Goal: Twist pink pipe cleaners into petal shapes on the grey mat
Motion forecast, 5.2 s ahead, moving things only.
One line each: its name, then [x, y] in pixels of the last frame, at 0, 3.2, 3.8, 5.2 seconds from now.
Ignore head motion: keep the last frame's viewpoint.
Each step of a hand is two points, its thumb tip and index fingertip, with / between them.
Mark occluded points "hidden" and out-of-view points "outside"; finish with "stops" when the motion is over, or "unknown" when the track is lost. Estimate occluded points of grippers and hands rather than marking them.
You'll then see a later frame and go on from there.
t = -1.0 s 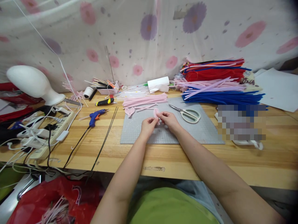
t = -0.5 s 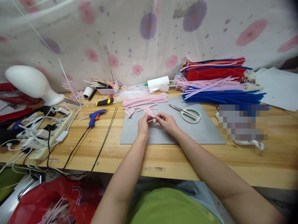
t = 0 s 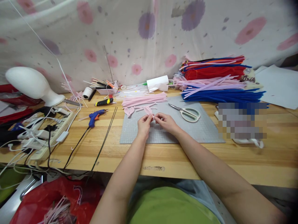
left hand: [153, 114]/[154, 116] [147, 113]/[147, 117] [148, 114]/[148, 118] [150, 114]/[149, 115]

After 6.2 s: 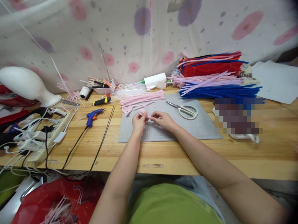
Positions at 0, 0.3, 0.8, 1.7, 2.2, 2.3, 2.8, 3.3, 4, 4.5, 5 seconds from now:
pink pipe cleaner petal: [144, 114] [147, 113] [148, 115] [149, 115] [150, 114] stops

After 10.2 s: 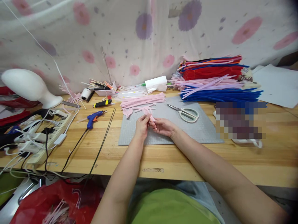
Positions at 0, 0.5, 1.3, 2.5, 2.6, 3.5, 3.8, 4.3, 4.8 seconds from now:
pink pipe cleaner petal: [149, 114] [148, 114] [152, 116] [154, 119] [154, 119] [154, 116] [153, 117] [156, 116] [156, 115]
left hand: [150, 115]/[151, 119] [151, 116]/[152, 119] [154, 119]/[154, 120] [157, 122]/[155, 125] [157, 121]/[156, 125] [157, 120]/[156, 125] [157, 119]/[157, 122] [157, 120]/[158, 124] [153, 116]/[158, 118]
right hand: [152, 121]/[151, 121] [154, 116]/[155, 117] [154, 116]/[154, 116] [154, 120]/[154, 121] [154, 120]/[153, 121] [154, 116]/[154, 119] [154, 116]/[155, 122] [159, 109]/[153, 114] [157, 113]/[158, 116]

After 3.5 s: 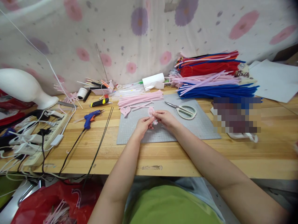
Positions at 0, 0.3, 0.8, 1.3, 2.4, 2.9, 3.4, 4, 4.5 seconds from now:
pink pipe cleaner petal: [152, 114] [151, 114] [153, 114] [154, 113] [155, 115] [154, 115] [154, 116] [146, 112] [147, 112]
left hand: [155, 117]/[154, 123] [154, 117]/[155, 120] [155, 118]/[156, 121] [151, 114]/[156, 116] [154, 115]/[156, 118] [157, 118]/[159, 120] [157, 119]/[158, 122] [151, 114]/[152, 115] [151, 114]/[152, 117]
right hand: [152, 114]/[152, 117] [152, 113]/[153, 119] [157, 107]/[150, 112] [154, 111]/[156, 113] [155, 111]/[154, 115] [154, 112]/[154, 115] [153, 111]/[153, 115] [148, 117]/[152, 115] [153, 116]/[151, 118]

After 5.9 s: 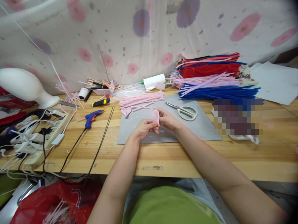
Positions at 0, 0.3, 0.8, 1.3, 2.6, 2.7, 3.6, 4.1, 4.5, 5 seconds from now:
pink pipe cleaner petal: [156, 117] [151, 115] [153, 112] [156, 114] [154, 113] [149, 112] [150, 115] [152, 116] [153, 114] [157, 114]
left hand: [159, 123]/[159, 126] [156, 119]/[156, 121] [157, 117]/[157, 120] [158, 119]/[158, 122] [155, 117]/[156, 120] [153, 115]/[153, 117] [153, 118]/[152, 121] [155, 118]/[153, 122] [156, 119]/[156, 122] [158, 119]/[157, 124]
right hand: [154, 121]/[155, 116] [154, 115]/[153, 117] [152, 113]/[155, 117] [152, 114]/[154, 117] [154, 115]/[155, 117] [153, 115]/[154, 117] [153, 123]/[150, 118] [153, 119]/[148, 112] [152, 117]/[152, 120] [153, 117]/[155, 118]

